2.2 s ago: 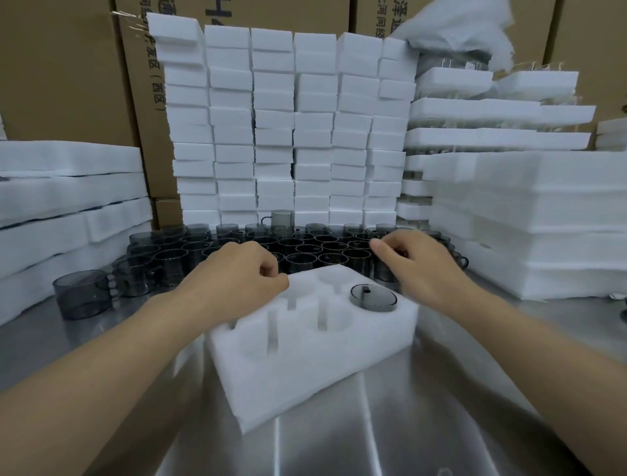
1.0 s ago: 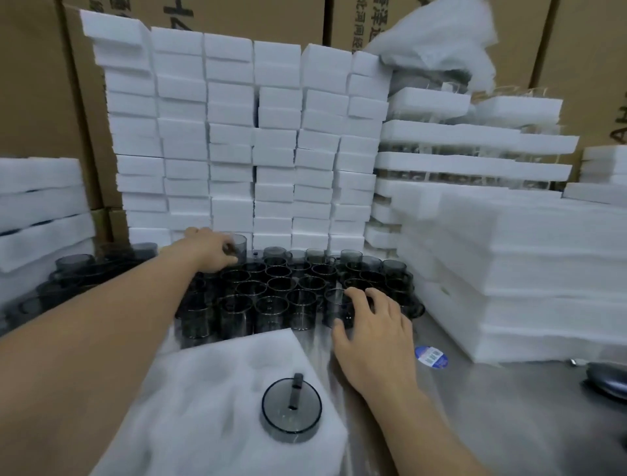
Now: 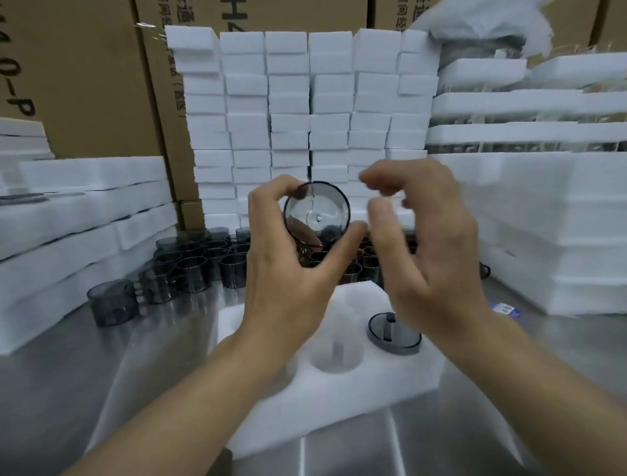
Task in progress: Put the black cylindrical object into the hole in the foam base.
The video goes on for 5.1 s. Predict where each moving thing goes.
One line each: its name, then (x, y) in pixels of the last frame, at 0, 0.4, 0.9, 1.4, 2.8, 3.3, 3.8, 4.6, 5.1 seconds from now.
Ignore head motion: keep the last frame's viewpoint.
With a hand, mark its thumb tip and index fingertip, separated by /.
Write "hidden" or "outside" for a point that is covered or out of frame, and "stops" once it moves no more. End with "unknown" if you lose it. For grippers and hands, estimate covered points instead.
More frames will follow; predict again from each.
smoky black glass cup: (316, 214) (308, 208) (310, 208) (322, 227) (342, 211) (331, 229) (338, 222) (341, 234) (348, 274)
left hand: (362, 221)/(304, 187) (350, 225)/(302, 193) (345, 219)/(297, 182) (341, 218)/(334, 207) (345, 233)/(344, 235) (343, 258)/(332, 206) (345, 249)/(323, 199) (356, 259)/(341, 211) (300, 273)/(328, 262)
right hand: (381, 199)/(369, 181) (322, 255)/(336, 189) (350, 259)/(339, 181) (333, 258)/(347, 197) (374, 215)/(368, 198) (346, 255)/(345, 196) (355, 255)/(356, 196) (361, 223)/(342, 217) (354, 278)/(358, 268)

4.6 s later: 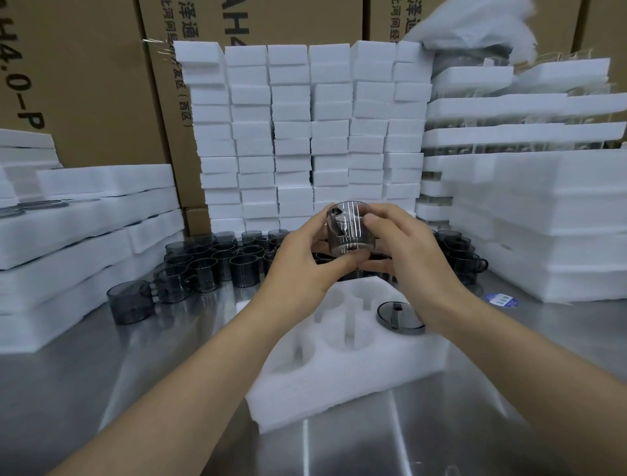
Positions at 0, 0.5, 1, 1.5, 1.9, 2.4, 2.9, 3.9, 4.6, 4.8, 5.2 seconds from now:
smoky black glass cup: (350, 228) (356, 266) (370, 280) (369, 281) (365, 290) stops
smoky black glass cup: (245, 270) (245, 270) (245, 270) (245, 270) (245, 270) (245, 270) (252, 268) (300, 240) (336, 223) stops
left hand: (364, 251)/(348, 208) (311, 266)/(337, 256) (347, 271)/(357, 269) (340, 271)/(353, 270) (311, 250)/(328, 249) (252, 290)/(250, 265) (254, 299)/(252, 246) (306, 222)/(292, 225) (356, 244)/(326, 188) (356, 242)/(329, 200) (353, 245)/(331, 199)
right hand: (368, 217)/(350, 213) (362, 270)/(365, 260) (352, 268)/(368, 269) (354, 282)/(360, 285) (340, 257)/(339, 229) (332, 290)/(335, 269) (332, 290)/(335, 270) (332, 272)/(334, 224) (354, 253)/(347, 194) (354, 254)/(350, 192) (351, 256)/(354, 195)

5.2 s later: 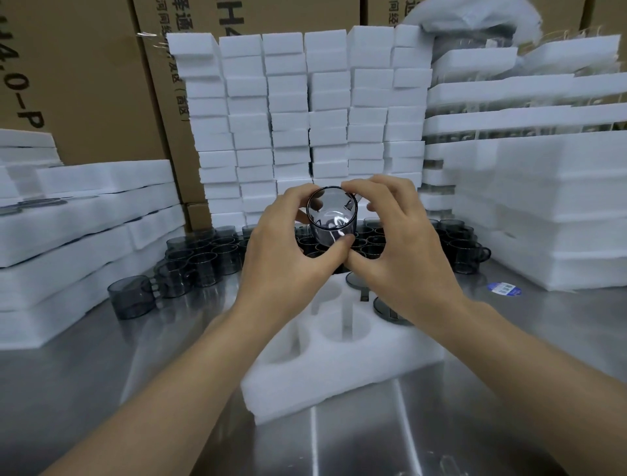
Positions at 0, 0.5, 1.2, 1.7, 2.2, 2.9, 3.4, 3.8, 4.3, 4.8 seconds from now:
smoky black glass cup: (332, 214) (351, 215) (326, 207) (329, 212) (330, 210) (339, 213) (335, 217) (337, 219) (336, 224) (333, 236)
left hand: (349, 236)/(325, 190) (353, 238)/(336, 194) (315, 210)/(309, 180) (340, 220)/(320, 181) (331, 222)/(324, 181) (333, 225)/(331, 186) (338, 226)/(327, 189) (339, 228)/(327, 193) (315, 211)/(324, 204) (311, 209)/(335, 229)
right hand: (347, 247)/(348, 184) (324, 246)/(380, 217) (356, 235)/(346, 210) (339, 241)/(359, 232) (336, 240)/(352, 236) (341, 232)/(345, 189) (353, 221)/(351, 186) (362, 214)/(351, 187) (365, 216)/(343, 201) (346, 228)/(329, 231)

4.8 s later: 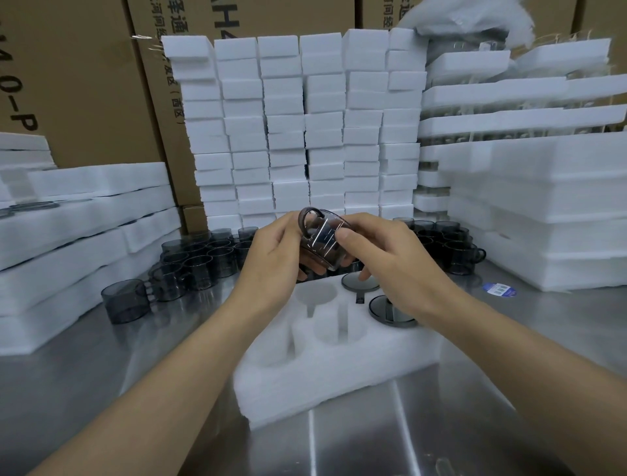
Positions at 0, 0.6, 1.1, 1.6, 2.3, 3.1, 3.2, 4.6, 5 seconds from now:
smoky black glass cup: (326, 238) (331, 243) (339, 246) (344, 258) (339, 279) (338, 282) (339, 281) (335, 281) (328, 285)
left hand: (305, 212)/(330, 231) (324, 220)/(339, 241) (328, 217)/(334, 263) (339, 241)/(320, 288) (339, 229)/(362, 272) (330, 242)/(337, 286) (330, 242)/(339, 285) (314, 258)/(324, 272) (313, 261)/(317, 272)
right hand: (341, 230)/(324, 233) (336, 228)/(334, 230) (342, 223)/(336, 239) (344, 244)/(339, 230) (340, 267)/(327, 257) (334, 278)/(326, 258) (337, 276)/(328, 259) (344, 276)/(315, 249) (331, 297)/(308, 261)

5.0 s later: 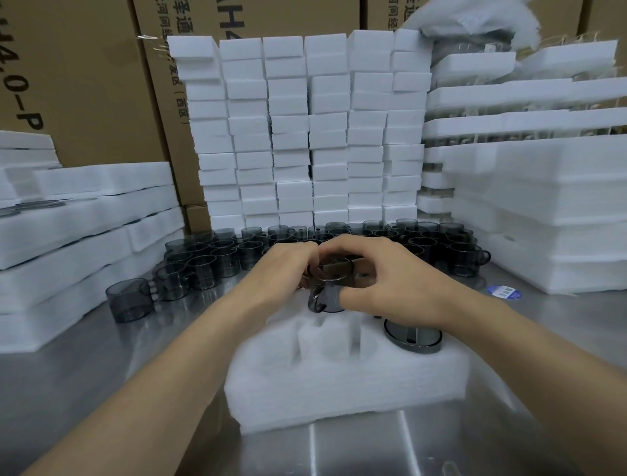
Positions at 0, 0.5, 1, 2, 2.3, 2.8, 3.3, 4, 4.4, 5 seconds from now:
smoky black glass cup: (333, 286) (334, 287) (334, 290) (332, 294) (333, 296) stops
left hand: (318, 262)/(322, 272) (319, 267)/(316, 273) (321, 269)/(315, 273) (314, 267)/(325, 278) (314, 269)/(327, 281) (312, 274)/(328, 280) (312, 276)/(326, 282) (316, 276)/(322, 282) (308, 280)/(319, 285) (310, 263)/(302, 294)
right hand: (336, 298)/(313, 261) (340, 291)/(314, 269) (326, 286)/(313, 269) (312, 281)/(317, 281) (313, 294)/(324, 296) (310, 299)/(315, 295) (313, 289)/(317, 259) (320, 276)/(306, 266) (320, 280)/(307, 278) (319, 292)/(327, 287)

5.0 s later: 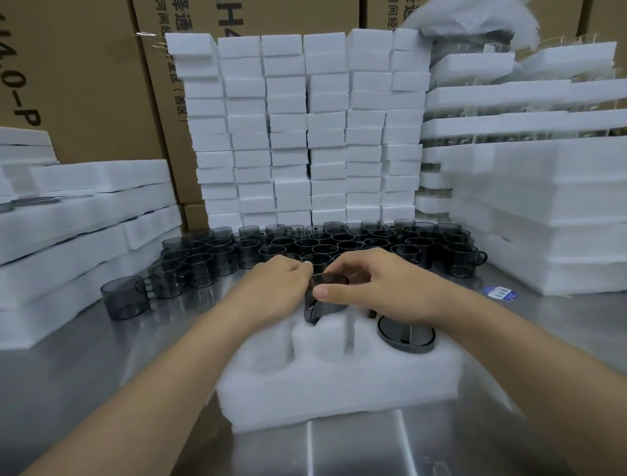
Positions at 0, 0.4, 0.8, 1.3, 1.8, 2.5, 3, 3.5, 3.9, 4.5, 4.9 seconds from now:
smoky black glass cup: (407, 255) (407, 255) (407, 255) (407, 255) (399, 254) (397, 249) (325, 210) (327, 222) (324, 229) (333, 240) (335, 276)
left hand: (306, 263)/(297, 293) (313, 270)/(303, 300) (318, 273)/(308, 298) (334, 283)/(313, 306) (334, 281)/(315, 303) (335, 280)/(322, 298) (348, 243)/(332, 232) (339, 236)/(318, 200) (340, 235)/(331, 197) (342, 242)/(331, 207) (349, 250)/(333, 247)
right hand: (314, 291)/(322, 286) (316, 291)/(323, 284) (316, 304)/(324, 291) (393, 277)/(396, 287) (411, 271)/(412, 247) (405, 241)/(396, 238) (356, 227)/(348, 208) (349, 231)/(347, 204) (354, 234)/(345, 215) (363, 236)/(353, 230) (362, 248)/(353, 257)

